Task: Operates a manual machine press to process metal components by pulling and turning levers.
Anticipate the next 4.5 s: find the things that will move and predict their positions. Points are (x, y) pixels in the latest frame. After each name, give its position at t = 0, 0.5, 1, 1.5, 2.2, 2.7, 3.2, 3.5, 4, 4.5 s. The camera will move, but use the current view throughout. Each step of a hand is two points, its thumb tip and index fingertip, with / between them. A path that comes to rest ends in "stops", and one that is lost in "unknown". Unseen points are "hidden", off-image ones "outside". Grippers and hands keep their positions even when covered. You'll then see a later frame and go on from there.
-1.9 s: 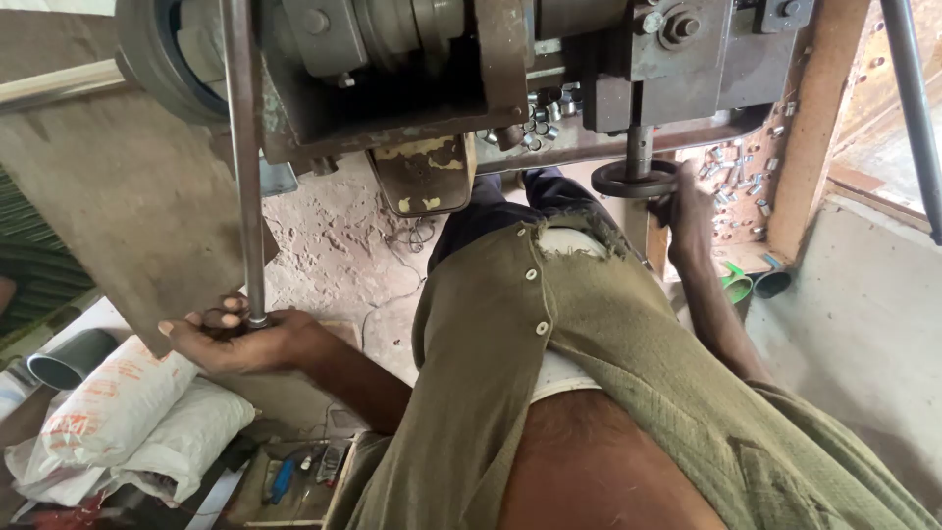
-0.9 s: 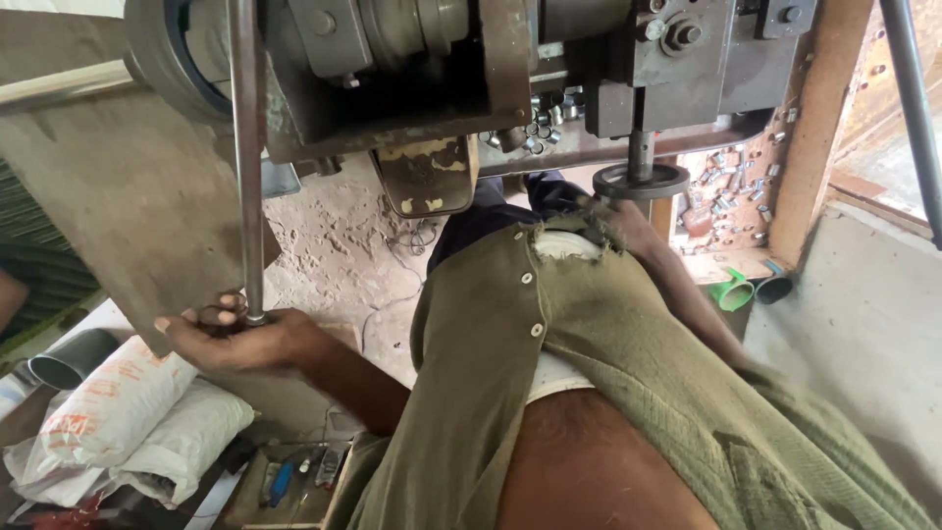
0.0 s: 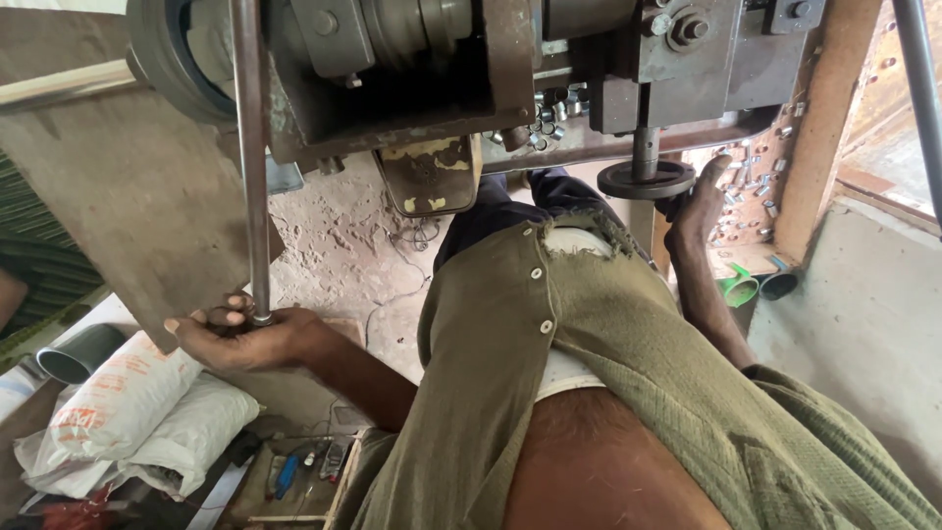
left hand: (181, 334)/(191, 310) (184, 336)/(194, 312) (234, 303)/(193, 318) (181, 339)/(183, 308) (181, 333)/(191, 312) (181, 330)/(203, 315) (191, 330)/(192, 303) (245, 304)/(201, 327) (180, 332)/(193, 309) (180, 331)/(201, 316)
right hand: (731, 163)/(674, 188) (632, 182)/(639, 185) (614, 204)/(599, 207) (619, 204)/(619, 194) (725, 164)/(667, 180) (716, 165)/(660, 181) (647, 220)/(632, 226) (630, 185)/(624, 176) (631, 187)/(624, 182) (726, 164)/(675, 186)

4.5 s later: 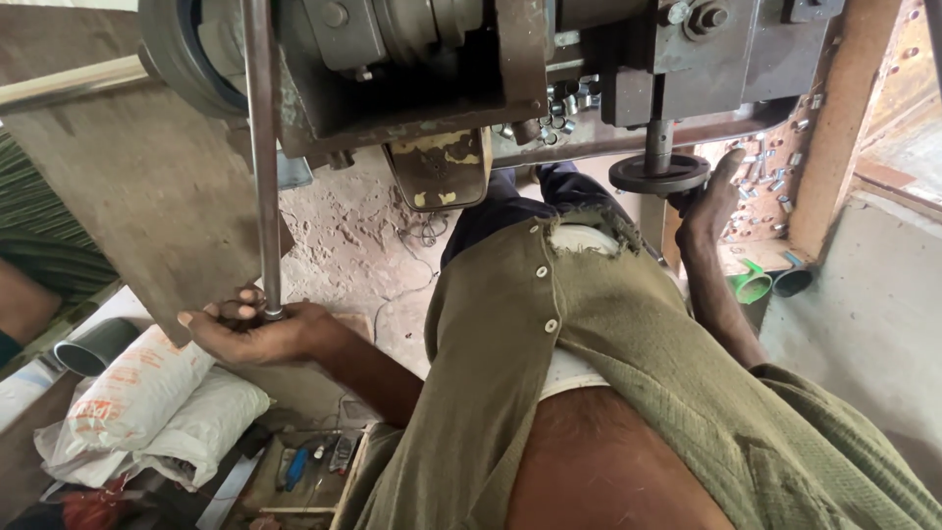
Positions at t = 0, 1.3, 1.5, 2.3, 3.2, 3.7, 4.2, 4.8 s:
left hand: (191, 323)/(211, 309) (229, 320)/(184, 307) (231, 307)/(186, 308) (192, 327)/(210, 311) (218, 318)/(195, 303) (196, 330)/(187, 305) (203, 336)/(189, 309) (191, 328)/(210, 311)
right hand: (742, 157)/(688, 180) (642, 190)/(625, 178) (636, 200)/(636, 190) (748, 161)/(686, 183) (677, 212)/(660, 206) (609, 205)/(628, 179) (656, 189)/(640, 193) (745, 157)/(684, 173)

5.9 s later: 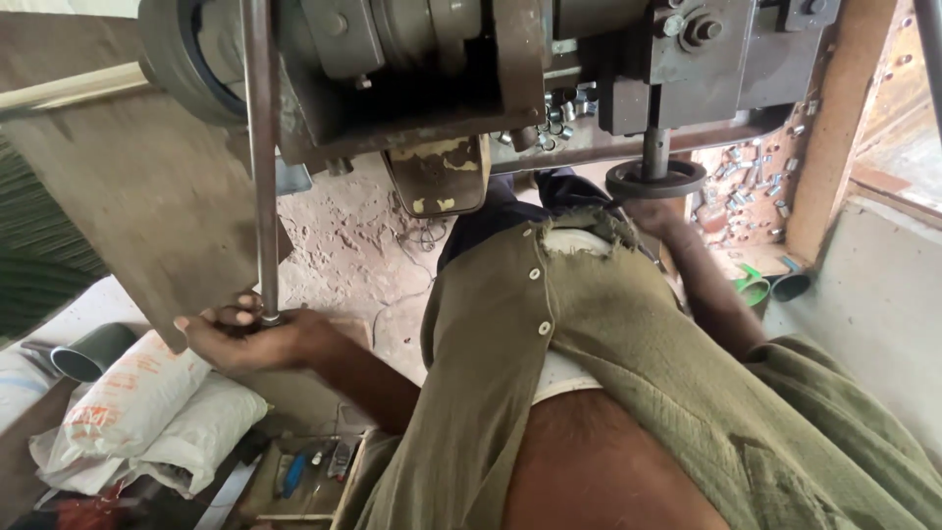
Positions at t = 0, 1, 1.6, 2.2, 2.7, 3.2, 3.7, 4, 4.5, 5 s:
long steel lever: (263, 159) (260, 158) (258, 158) (259, 159) (258, 161) (261, 162) (260, 164) (258, 166) (261, 169) (287, 163)
left hand: (197, 336)/(202, 306) (213, 317)/(194, 311) (199, 334)/(197, 306) (231, 310)/(194, 319) (185, 336)/(202, 320) (199, 334)/(194, 310) (190, 337)/(215, 315) (196, 335)/(201, 311) (197, 339)/(208, 319) (235, 332)/(222, 334)
right hand: (615, 187)/(621, 192) (741, 157)/(682, 177) (598, 179)/(604, 187) (630, 183)/(622, 177) (624, 183)/(623, 183) (742, 159)/(683, 172) (660, 177)/(641, 195) (662, 178)/(652, 174) (638, 188)/(625, 185) (624, 212)/(631, 188)

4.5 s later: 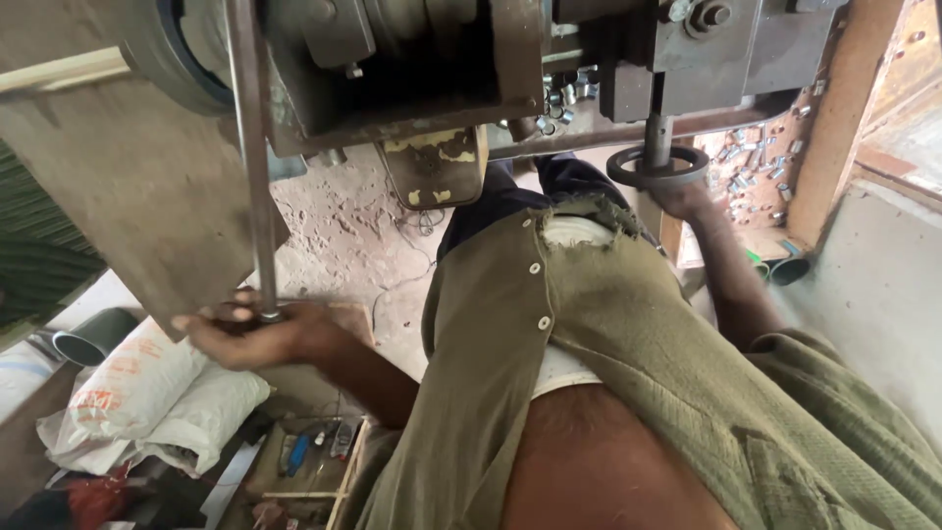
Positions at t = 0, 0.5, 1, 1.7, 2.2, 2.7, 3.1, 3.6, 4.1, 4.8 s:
long steel lever: (255, 159) (281, 153) (256, 150) (255, 148) (256, 151) (253, 151) (273, 154) (258, 149) (322, 118) (301, 134)
black handwheel: (658, 165) (660, 163) (661, 167) (657, 165) (657, 166) (656, 164) (653, 169) (660, 157) (663, 145) (646, 145)
left hand: (193, 333)/(204, 312) (232, 326)/(219, 327) (189, 333)/(218, 312) (199, 332)/(196, 307) (196, 335)/(202, 307) (202, 330)/(192, 307) (267, 292)/(234, 300) (239, 297)/(211, 302) (298, 279)/(324, 276) (263, 265)/(302, 268)
right hand: (641, 176)/(628, 173) (627, 201)/(634, 176) (604, 182)/(619, 187) (733, 149)/(679, 150) (746, 146)/(683, 161) (632, 168)/(627, 176) (630, 186)/(620, 177) (607, 167)/(603, 179) (623, 151)/(621, 143) (754, 163)/(771, 85)

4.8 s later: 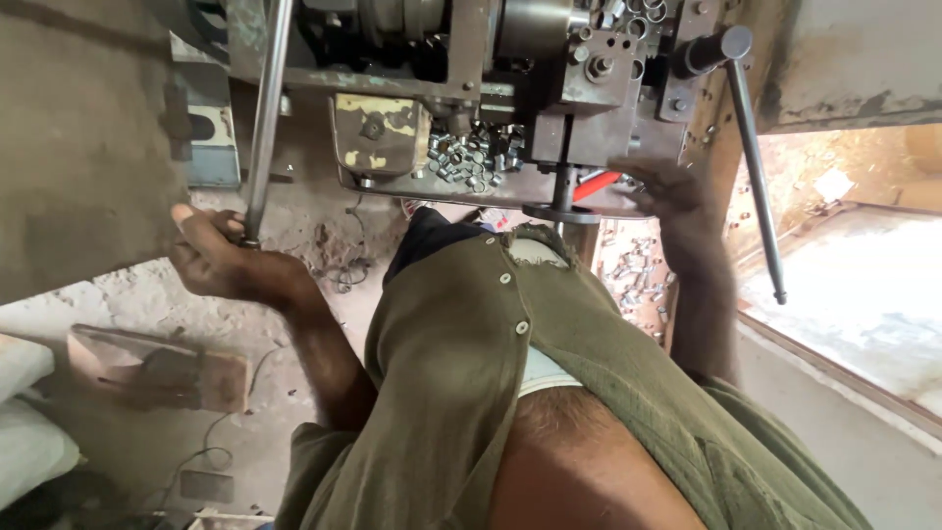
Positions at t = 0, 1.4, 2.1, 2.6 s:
left hand: (179, 214)/(222, 231) (274, 184)/(252, 169) (277, 188)/(258, 172) (279, 181)/(263, 170)
right hand: (638, 199)/(646, 152) (633, 90)/outside (623, 24)/outside outside

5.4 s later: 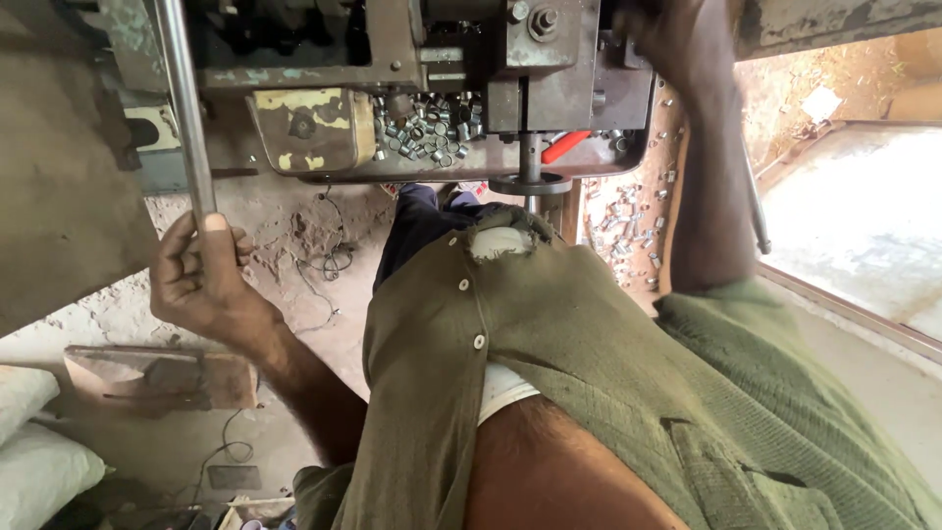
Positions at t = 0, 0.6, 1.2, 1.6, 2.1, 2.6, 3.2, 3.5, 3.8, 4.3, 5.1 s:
long steel lever: (187, 106) (192, 113) (193, 118) (207, 125) (227, 108) (205, 68) (224, 62) (219, 67) (235, 93) (252, 142) (195, 143)
black handwheel: (530, 184) (530, 184) (530, 184) (530, 184) (530, 184) (530, 184) (530, 184) (530, 184) (530, 184) (530, 184) (511, 206)
left hand: (211, 224)/(191, 216) (214, 227)/(194, 220) (212, 228)/(194, 225) (225, 228)/(203, 224) (237, 227)/(222, 202) (224, 225)/(217, 176) (239, 227)/(230, 183) (234, 226)/(228, 182) (259, 241)/(244, 185) (293, 249)/(287, 165) (228, 287)/(228, 243)
right hand: (630, 15)/(635, 2) (621, 54)/(621, 49) (688, 52)/(686, 64) (703, 19)/(722, 4) (478, 150)/(464, 137) (444, 65)/(433, 44) (430, 52)/(417, 54) (448, 50)/(436, 29) (442, 162)/(449, 153) (505, 273)/(504, 257) (496, 222)/(500, 211)

